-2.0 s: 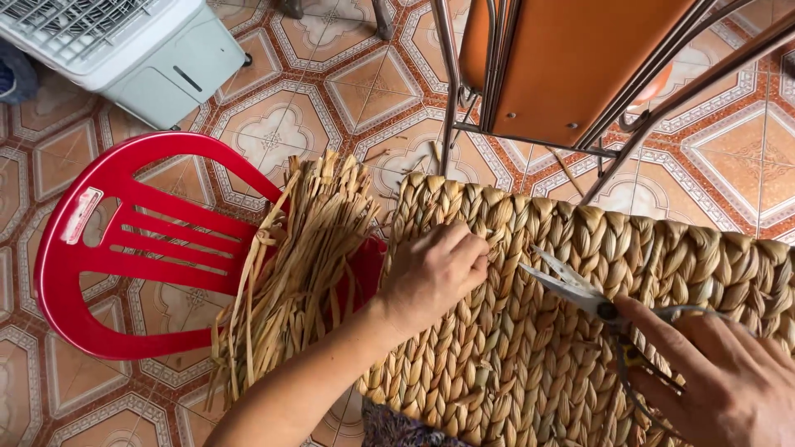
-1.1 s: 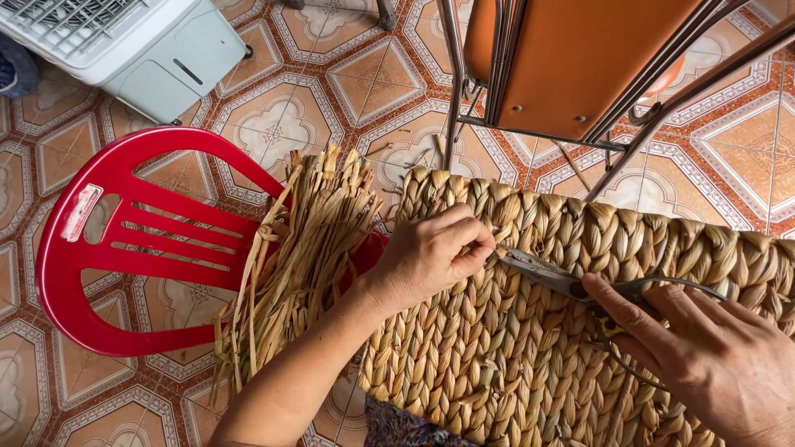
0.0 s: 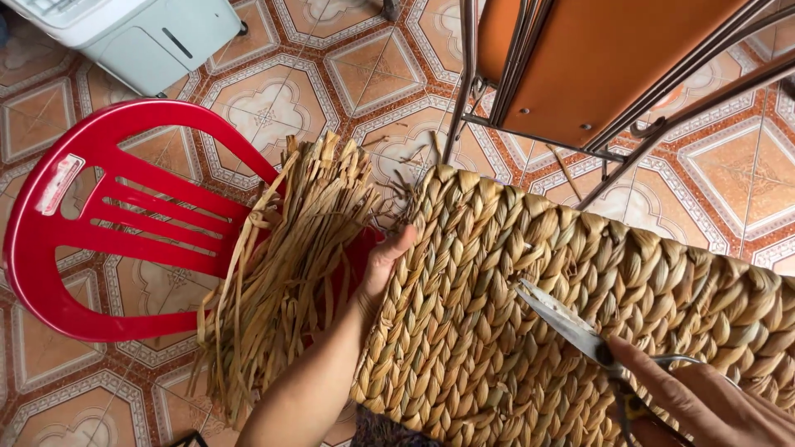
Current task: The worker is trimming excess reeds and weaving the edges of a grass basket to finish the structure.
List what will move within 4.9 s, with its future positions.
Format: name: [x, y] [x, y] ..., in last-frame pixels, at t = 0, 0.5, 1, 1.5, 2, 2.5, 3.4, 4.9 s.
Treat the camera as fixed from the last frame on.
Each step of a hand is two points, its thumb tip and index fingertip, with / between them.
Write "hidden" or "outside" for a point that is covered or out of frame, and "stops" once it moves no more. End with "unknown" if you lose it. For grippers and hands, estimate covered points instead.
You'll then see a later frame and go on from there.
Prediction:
woven grass basket panel: [584, 335] [595, 346] [600, 349] [599, 354] [599, 359] [632, 369] [578, 297] [575, 300]
metal scissors: [605, 354] [648, 351] [620, 319] [598, 308] [600, 345] [611, 373] outside outside
left hand: [403, 244]/[419, 241] [431, 224]/[425, 209] [522, 269]/[511, 266] [523, 266]/[516, 268] [491, 272]/[495, 260] [523, 325]/[524, 258] [574, 197]/[552, 185] [728, 339]/[734, 332]
right hand: [637, 423]/[622, 349] [671, 413]/[671, 352] [648, 381]/[638, 305] [632, 365]/[615, 297] [635, 413]/[618, 338] [636, 430]/[629, 365] outside outside/[774, 432]

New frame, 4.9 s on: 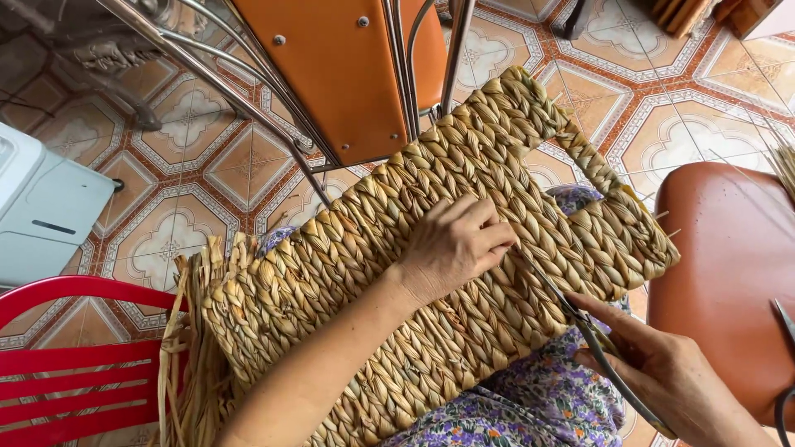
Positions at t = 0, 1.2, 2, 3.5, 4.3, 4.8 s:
woven grass basket panel: [429, 273] [422, 265] [414, 267] [289, 129] [348, 128] [448, 218]
metal scissors: [581, 320] [635, 360] [623, 327] hidden hidden hidden
left hand: [506, 248]/[501, 242] [564, 270]/[568, 260] [568, 246]/[549, 243] [114, 24]/[172, 63] outside [179, 225]/[205, 209]
right hand: [581, 359]/[582, 301] [640, 404]/[638, 345] [632, 383]/[634, 319] [683, 254]/[681, 225] [488, 225]/[488, 221] [520, 186]/[517, 182]

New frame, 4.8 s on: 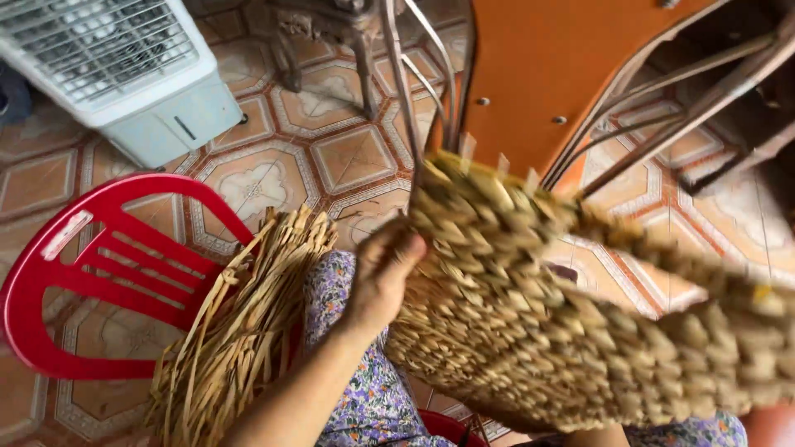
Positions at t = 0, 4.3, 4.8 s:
woven grass basket panel: [547, 329] [456, 366] [456, 366]
single dried reed strand: hidden [268, 279] [211, 220]
left hand: [415, 242]/[434, 238] [271, 254]/[276, 252] [136, 123]/[159, 132]

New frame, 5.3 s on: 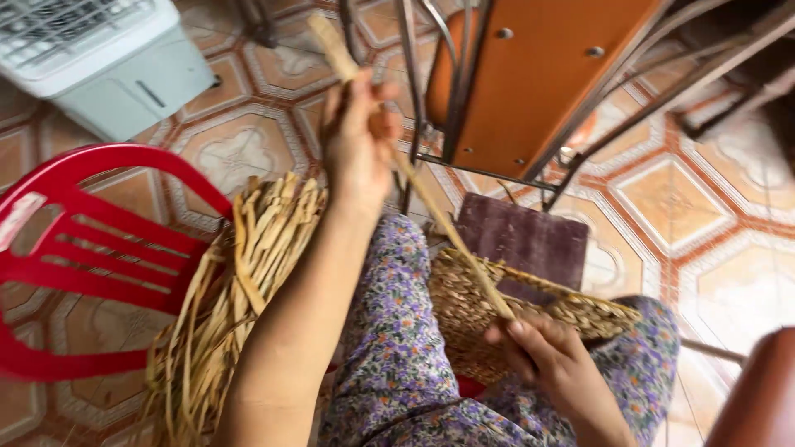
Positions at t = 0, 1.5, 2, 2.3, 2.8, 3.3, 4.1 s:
metal scissors: hidden hidden hidden hidden [570, 337] [617, 302] [774, 404]
single dried reed strand: [435, 211] [437, 306] [458, 323] [478, 341] [532, 360] [494, 304] [513, 258]
left hand: [356, 87]/[367, 79] [414, 226]/[418, 224] [450, 248]/[452, 251] [473, 266]/[474, 270] [536, 318]/[539, 315] [455, 224]/[463, 232] [423, 211]/[431, 216]

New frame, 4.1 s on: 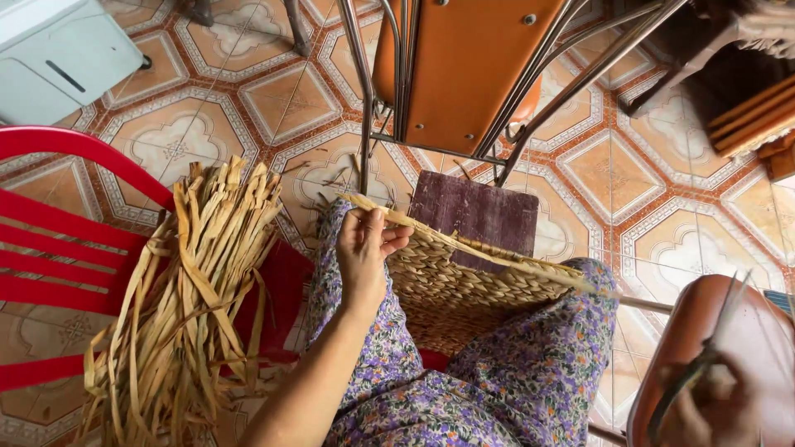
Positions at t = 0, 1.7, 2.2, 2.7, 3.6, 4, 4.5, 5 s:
metal scissors: [706, 354] hidden [726, 422] stops
single dried reed strand: [466, 248] [427, 328] [425, 331] [409, 323] [507, 325] [482, 348] [532, 307] [595, 260]
left hand: [375, 212]/[384, 216] [434, 271]/[440, 274] [456, 293]/[463, 290] [445, 276]/[452, 278] [491, 322]/[490, 320] [439, 334]/[434, 333] [411, 266]/[409, 250] [409, 241]/[418, 236]

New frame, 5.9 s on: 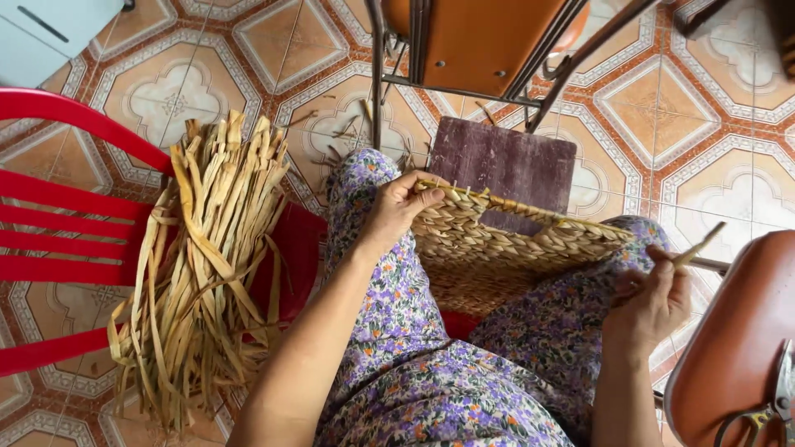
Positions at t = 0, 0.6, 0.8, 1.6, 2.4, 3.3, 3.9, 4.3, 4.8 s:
woven grass basket panel: [503, 255] [534, 250] [554, 245] [574, 184] [538, 209] [494, 257] [484, 260] [493, 257] [503, 258]
single dried reed strand: [677, 261] [661, 311] [668, 275] hidden outside [581, 191] [554, 302] [481, 265] [463, 237]
left hand: [440, 195]/[445, 189] [429, 173]/[441, 173] [475, 50]/[495, 40] unknown
right hand: [674, 261]/[654, 259] [695, 277]/[679, 287] outside/[788, 265] outside outside [567, 230]/[571, 218] [566, 239]/[571, 207] [480, 256]/[476, 240] [461, 243]/[470, 226]

